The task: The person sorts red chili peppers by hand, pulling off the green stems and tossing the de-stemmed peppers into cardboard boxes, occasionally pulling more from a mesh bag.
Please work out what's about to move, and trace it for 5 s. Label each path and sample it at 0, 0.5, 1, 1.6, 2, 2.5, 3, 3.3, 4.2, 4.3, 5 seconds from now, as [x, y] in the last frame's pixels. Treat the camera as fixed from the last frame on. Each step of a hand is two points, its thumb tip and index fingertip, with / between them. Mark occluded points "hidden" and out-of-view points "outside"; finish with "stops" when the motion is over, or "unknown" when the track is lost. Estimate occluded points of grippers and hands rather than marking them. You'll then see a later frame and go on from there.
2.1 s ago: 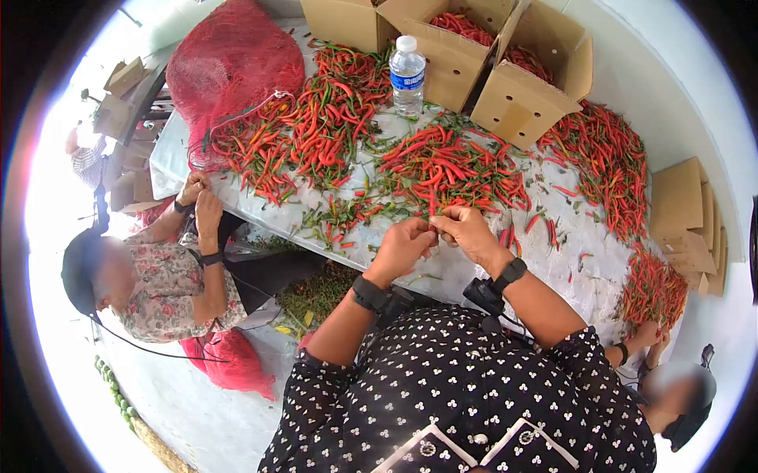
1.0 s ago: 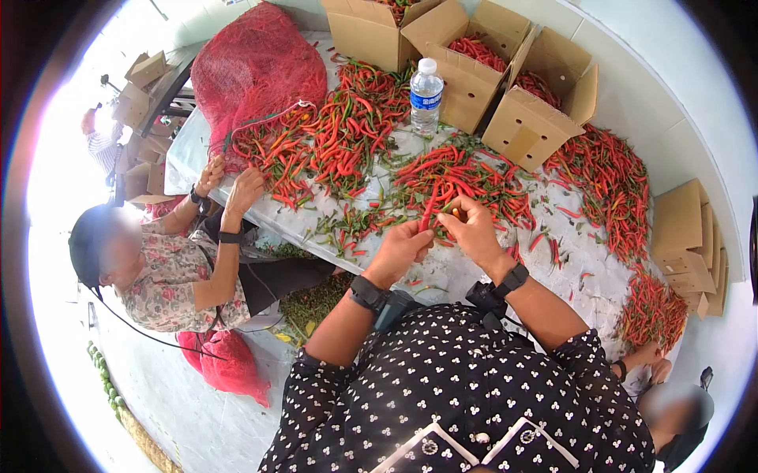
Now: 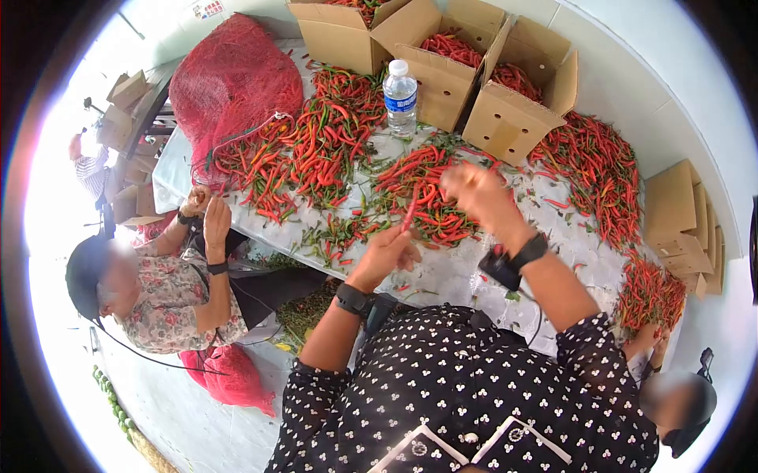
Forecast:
bunch of red chili peppers: [411, 210] [477, 238] [433, 228] [420, 227] [450, 205] [654, 348] [605, 263] [449, 229] [430, 234] [424, 237] [433, 213]
left hand: [404, 229]/[415, 236] [421, 224]/[419, 218] [406, 224]/[402, 220] [408, 225]/[404, 227] [389, 220]/[378, 226] [401, 229]/[399, 224] [416, 230]/[411, 226] [410, 234]/[404, 230] [378, 232]/[388, 239] [390, 232]/[399, 239] [422, 235]/[424, 242]
right hand: [445, 181]/[444, 182] [474, 224]/[467, 232] [427, 232]/[426, 231] [416, 234]/[415, 236] [450, 212]/[443, 218] [600, 333]/[595, 308] [543, 262]/[544, 255] [438, 230]/[441, 232] [426, 224]/[423, 228] [417, 232]/[415, 234] [426, 216]/[423, 213]

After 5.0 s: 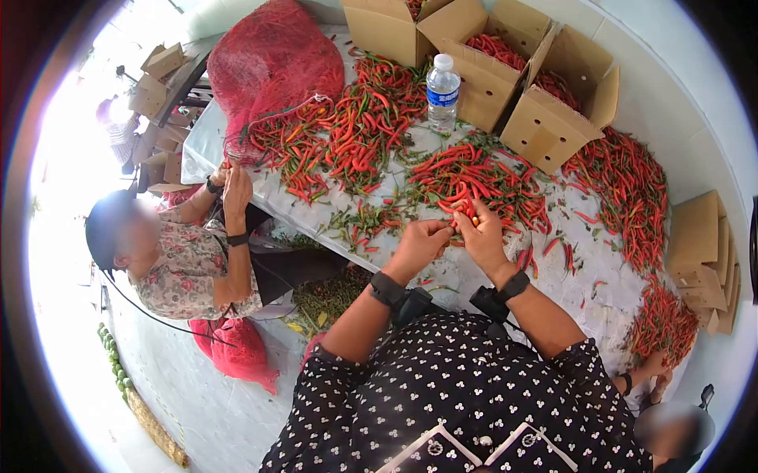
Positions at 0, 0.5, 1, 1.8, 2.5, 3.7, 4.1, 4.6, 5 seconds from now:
bunch of red chili peppers: [465, 210] [478, 222] [472, 249] [481, 248] [438, 225] [559, 250] [524, 233] [503, 220] [502, 231]
left hand: [451, 231]/[453, 238] [413, 233]/[411, 235] [387, 226]/[385, 218] [387, 214]/[381, 214] [411, 238]/[412, 249] [506, 262]/[515, 258] [464, 227]/[464, 224] [480, 240]/[476, 244] [454, 226]/[463, 222]
right hand: [458, 212]/[456, 209] [482, 206]/[478, 210] [469, 234]/[466, 237] [466, 242]/[466, 240] [425, 229]/[433, 228] [550, 255]/[556, 255] [517, 231]/[515, 232] [492, 220]/[493, 223] [495, 222]/[496, 233]

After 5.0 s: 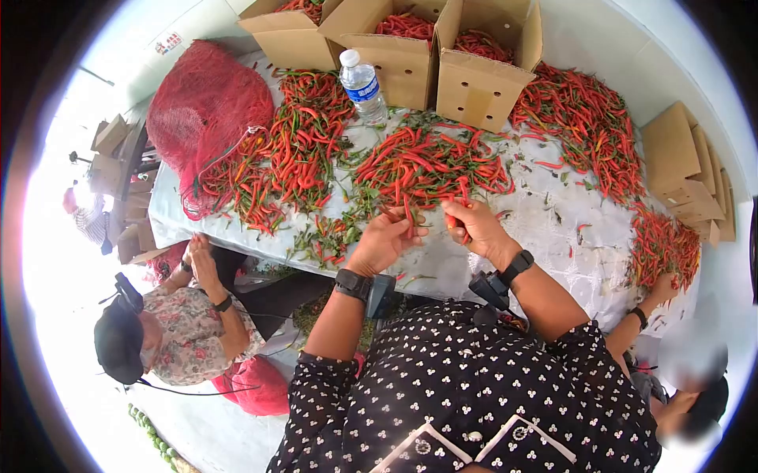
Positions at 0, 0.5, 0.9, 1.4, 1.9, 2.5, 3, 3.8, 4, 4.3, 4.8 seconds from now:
bunch of red chili peppers: [456, 207] [426, 210] [430, 208] [436, 193] [492, 66] hidden hidden hidden hidden hidden hidden
small bunch of red chili peppers: hidden hidden hidden hidden hidden [498, 210] [477, 214] [550, 26] [529, 127] [497, 163] [471, 190]
left hand: [406, 216]/[415, 209] [403, 225]/[409, 212] [415, 230]/[418, 200] [413, 225]/[416, 233] [393, 219]/[388, 211] [402, 240]/[400, 236] [466, 219]/[458, 215] [400, 189]/[394, 186] [444, 193]/[442, 171] [426, 207]/[437, 188] [449, 194]/[451, 194]
right hand: [445, 201]/[451, 211] [417, 204]/[419, 206] [417, 208]/[419, 210] [429, 186]/[432, 188] [483, 52]/[480, 62] [493, 213]/[501, 209] [470, 227]/[470, 217] [522, 30]/[521, 27] [511, 128]/[512, 126] [487, 171]/[497, 172] [460, 207]/[460, 209]

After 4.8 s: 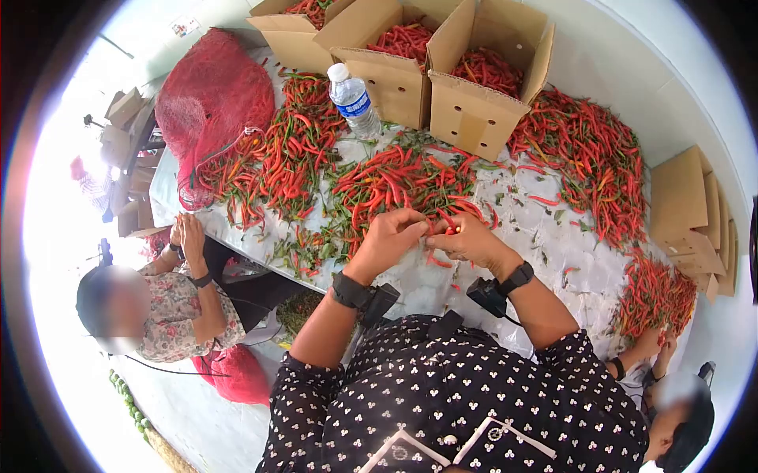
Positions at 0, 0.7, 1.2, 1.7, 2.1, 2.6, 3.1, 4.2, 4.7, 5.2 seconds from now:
small bunch of red chili peppers: [445, 225] [462, 204] [450, 222] [512, 50] hidden hidden hidden hidden hidden hidden
handful of red chili peppers: hidden hidden hidden hidden [445, 223] [432, 224] [433, 244] [394, 238] [440, 137] [391, 250]
left hand: [420, 227]/[424, 226] [433, 237]/[433, 230] [432, 227]/[430, 227] [415, 222]/[402, 220] [415, 228]/[406, 231] [414, 232]/[412, 226] [369, 201]/[361, 213] [378, 230]/[375, 233] [359, 213]/[361, 223] [371, 248]/[368, 248]
right hand: [430, 242]/[432, 242] [458, 212]/[463, 203] [442, 237]/[443, 232] [499, 53]/[505, 42] [434, 230]/[436, 227] [424, 231]/[424, 226] [431, 249]/[425, 243] [390, 235]/[384, 225] [413, 148]/[421, 144] [382, 258]/[392, 260]

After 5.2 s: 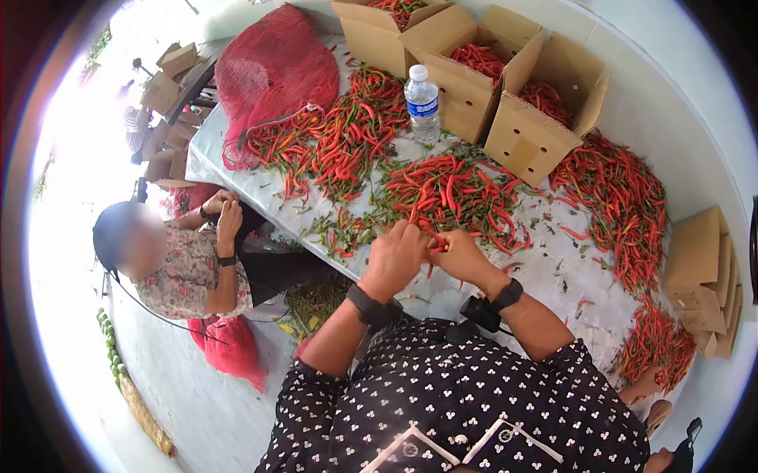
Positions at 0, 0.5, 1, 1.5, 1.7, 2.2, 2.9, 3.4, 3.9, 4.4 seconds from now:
handful of red chili peppers: [436, 245] [452, 262] [439, 244] [448, 237] [463, 237] [475, 235] hidden hidden hidden hidden
bunch of withered brownish chili peppers: hidden hidden hidden hidden hidden hidden hidden hidden [460, 210] [442, 230]
left hand: [420, 238]/[417, 237] [402, 255]/[395, 251] [416, 259]/[409, 250] [410, 250]/[405, 249] [406, 231]/[399, 228] [417, 226]/[412, 226] [396, 235]/[400, 240] [404, 245]/[408, 247] [429, 225]/[436, 225] [431, 234]/[432, 232]
right hand: [425, 251]/[433, 256] [445, 245]/[441, 250] [423, 246]/[423, 244] [434, 238]/[434, 241] [455, 228]/[453, 228] [473, 219]/[471, 226] [482, 52]/[487, 46] [448, 216]/[447, 210] [472, 192]/[470, 195] [440, 231]/[438, 232]

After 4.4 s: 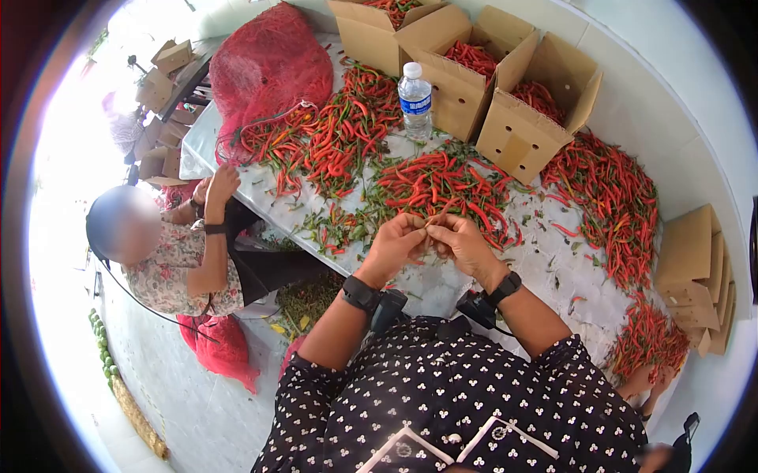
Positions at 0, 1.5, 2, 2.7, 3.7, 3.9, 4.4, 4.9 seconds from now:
bunch of withered brownish chili peppers: [434, 225] [461, 244] [449, 254] [448, 250] [425, 249] [443, 256] [442, 247] [432, 241]
left hand: [423, 228]/[424, 226] [394, 249]/[397, 243] [406, 264]/[405, 259] [382, 237]/[379, 230] [399, 245]/[400, 251] [381, 222]/[372, 223] [393, 227]/[382, 223] [397, 226]/[392, 221]
right hand: [432, 225]/[429, 227] [456, 249]/[456, 242] [442, 260]/[441, 254] [445, 236]/[439, 239] [421, 260]/[418, 260] [436, 247]/[430, 245] [431, 241]/[432, 242] [420, 234]/[420, 234]

